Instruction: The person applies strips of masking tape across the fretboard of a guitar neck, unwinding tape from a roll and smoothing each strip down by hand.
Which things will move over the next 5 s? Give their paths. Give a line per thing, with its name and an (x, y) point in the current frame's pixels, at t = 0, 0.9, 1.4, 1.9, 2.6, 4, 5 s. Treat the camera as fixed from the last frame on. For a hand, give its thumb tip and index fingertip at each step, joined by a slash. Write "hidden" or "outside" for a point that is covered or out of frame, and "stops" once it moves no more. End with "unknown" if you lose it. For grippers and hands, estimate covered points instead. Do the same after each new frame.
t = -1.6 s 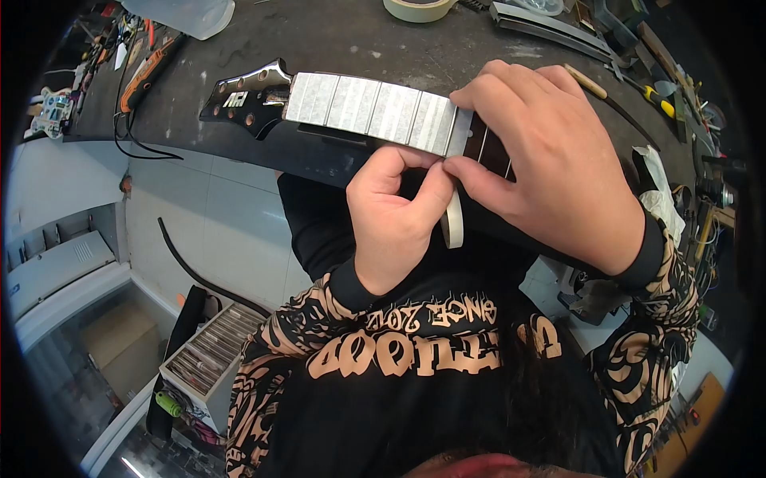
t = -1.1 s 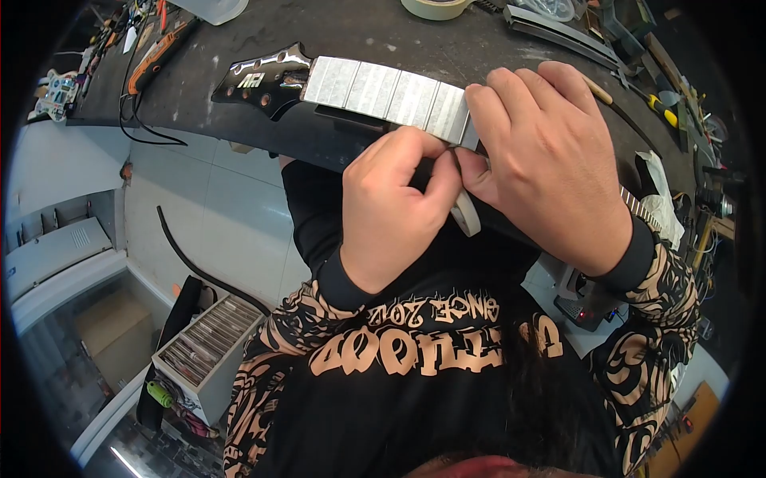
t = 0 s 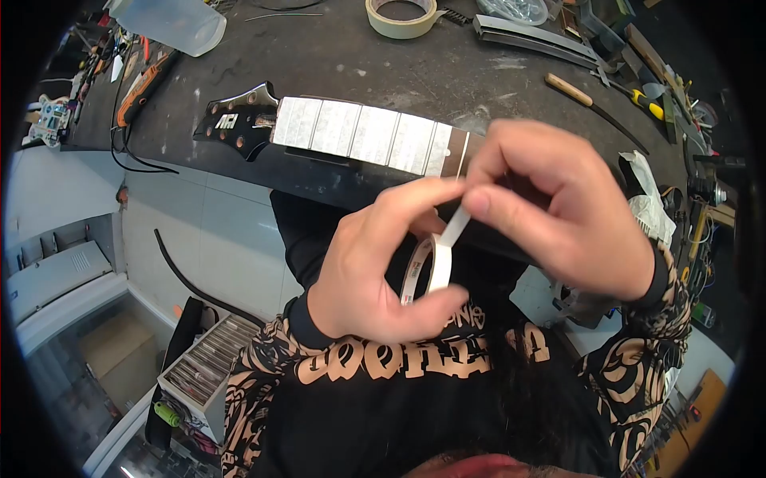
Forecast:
narrow white masking tape roll: (426, 270) (425, 267) (425, 272) (427, 270) (425, 250) hidden (426, 246)
left hand: (462, 291)/(456, 199) (443, 196)/(443, 203) (443, 202)/(441, 208) (443, 203)/(441, 207) (444, 190)/(442, 182) (441, 277)/(470, 238) (436, 195)/(440, 196)
right hand: (476, 208)/(491, 200) (458, 117)/(469, 125) (457, 121)/(468, 128) (457, 122)/(469, 131) (455, 159)/(468, 136) (461, 266)/(466, 246) (455, 120)/(465, 119)

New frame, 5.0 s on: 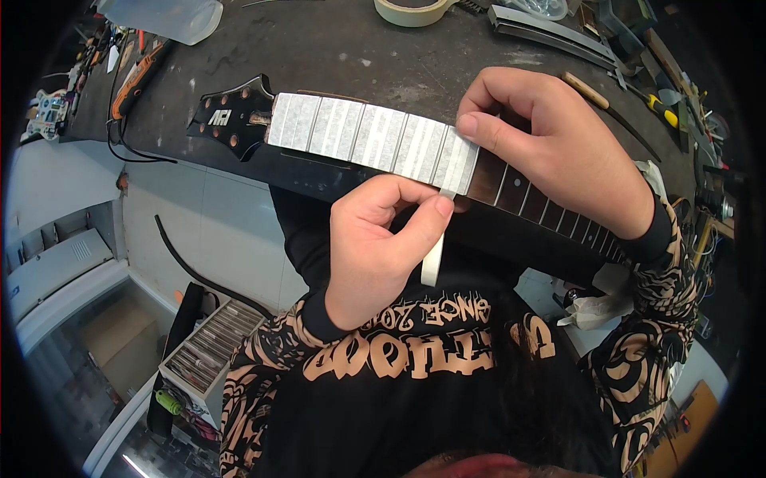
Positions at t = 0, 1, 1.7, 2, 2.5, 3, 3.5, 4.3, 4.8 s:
narrow white masking tape roll: (431, 256) (451, 246) (459, 275) (463, 292) (449, 302) (443, 288) (439, 288) (434, 292) (438, 279)
left hand: (444, 201)/(448, 202) (436, 187)/(426, 192) (443, 286)/(488, 258) (459, 292)/(523, 246) (465, 227)/(468, 228) (462, 210)/(465, 212) (459, 211)/(460, 213) (454, 218)/(461, 218) (455, 210)/(455, 208)
right hand: (468, 122)/(479, 121) (466, 178)/(446, 120) (472, 304)/(486, 265) (507, 278)/(518, 259) (506, 150)/(514, 149) (484, 126)/(495, 129) (480, 133)/(499, 142) (475, 135)/(495, 144) (483, 147)/(488, 130)

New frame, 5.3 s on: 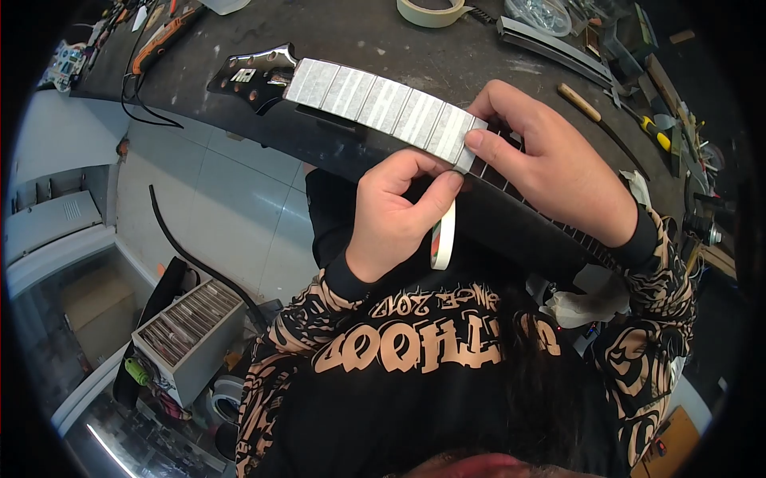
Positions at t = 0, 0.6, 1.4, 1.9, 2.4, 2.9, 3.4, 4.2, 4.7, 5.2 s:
narrow white masking tape roll: (442, 237) (467, 221) (407, 242) (462, 276) (456, 247) (449, 244) (446, 247) (448, 237) (443, 236) (456, 235)
left hand: (452, 177)/(454, 167) (452, 170)/(443, 170) (415, 223)/(392, 165) (476, 287)/(515, 207) (471, 194)/(480, 194) (469, 187)/(467, 195) (465, 191)/(462, 201) (468, 184)/(464, 188) (461, 176)/(463, 182) (472, 172)/(469, 183)
right hand: (468, 148)/(479, 122) (482, 166)/(477, 115) (517, 123)/(515, 96) (490, 247)/(498, 236) (498, 113)/(506, 117) (492, 119)/(499, 124) (488, 121)/(497, 126) (496, 113)/(504, 109) (486, 122)/(490, 125) (488, 167)/(509, 146)

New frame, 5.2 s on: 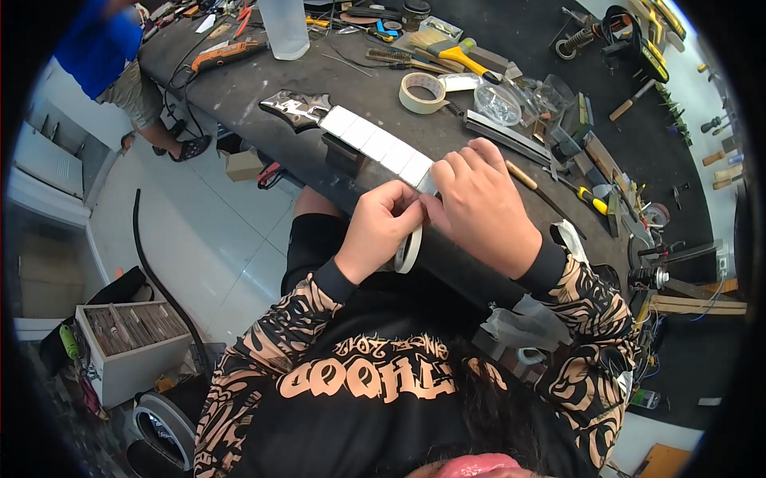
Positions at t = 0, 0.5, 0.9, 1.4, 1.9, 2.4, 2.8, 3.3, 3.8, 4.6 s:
narrow white masking tape roll: (408, 247) (396, 247) (331, 230) (344, 220) (358, 216) (421, 251) (406, 272) (404, 264) stops
left hand: (423, 203)/(421, 211) (389, 215)/(390, 214) (333, 202)/(319, 190) (341, 196)/(330, 176) (370, 219)/(370, 191) (429, 265)/(450, 211) (426, 229)/(428, 230) (427, 220)/(431, 224) (424, 217)/(425, 225) (423, 219)/(425, 226)
right hand: (434, 197)/(448, 181) (429, 197)/(448, 178) (462, 173)/(453, 177) (445, 186)/(437, 184) (466, 179)/(455, 164) (447, 236)/(454, 236) (451, 171)/(460, 184) (444, 173)/(455, 188) stops

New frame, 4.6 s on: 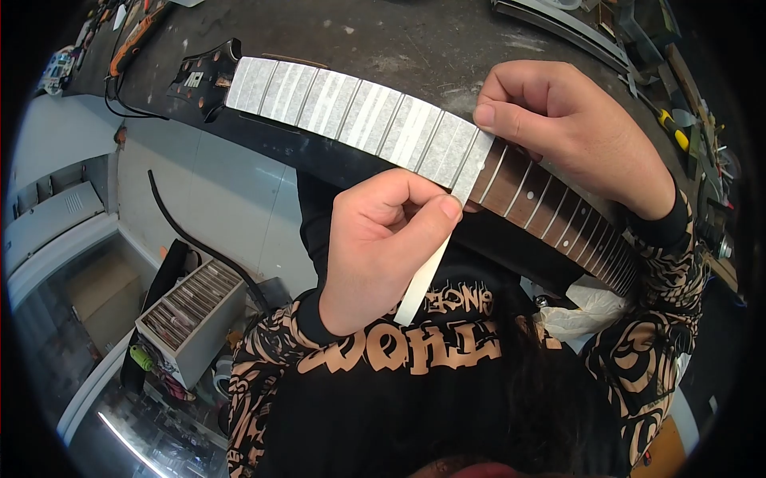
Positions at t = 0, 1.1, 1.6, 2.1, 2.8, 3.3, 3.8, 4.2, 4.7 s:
narrow white masking tape roll: (415, 294) (432, 254) (432, 250) (441, 247) (462, 242) (411, 278) (438, 283) (455, 286) (444, 270)
left hand: (448, 204)/(453, 211) (453, 190)/(454, 185) (456, 189)/(460, 180) (461, 188)/(458, 182) (454, 174)/(449, 179) (436, 278)/(436, 257) (473, 301)/(513, 286) (470, 254)/(469, 227) (477, 207)/(475, 215)
right hand: (473, 115)/(494, 131) (479, 114)/(476, 126) (490, 125)/(489, 128) (537, 139)/(513, 124) (490, 175)/(479, 119) (475, 281)/(474, 216) (487, 301)/(498, 281) (519, 153)/(535, 157) (510, 120)/(516, 134)

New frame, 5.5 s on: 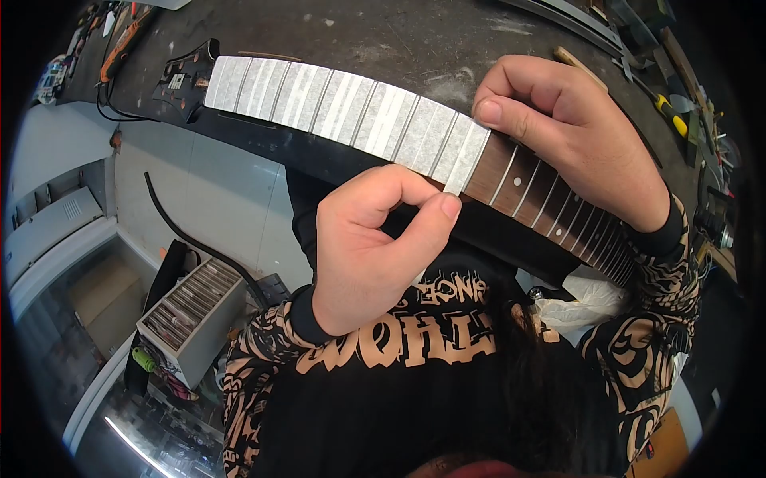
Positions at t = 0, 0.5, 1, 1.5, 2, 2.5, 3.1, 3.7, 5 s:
narrow white masking tape roll: (419, 270) (426, 263) (426, 243) (437, 235) (454, 225) (451, 232) (445, 262) (437, 294) (428, 289)
left hand: (448, 200)/(445, 213) (450, 198)/(444, 211) (451, 181)/(452, 176) (456, 160)/(457, 157) (451, 154)/(439, 159) (445, 176)/(444, 174) (474, 264)/(490, 265) (472, 237)/(471, 220) (462, 203)/(465, 211)
right hand: (478, 108)/(495, 123) (477, 107)/(488, 124) (475, 131)/(492, 117) (480, 147)/(487, 91) (483, 140)/(478, 98) (480, 126)/(489, 98) (477, 300)/(484, 257) (519, 146)/(531, 153) (491, 113)/(510, 129)

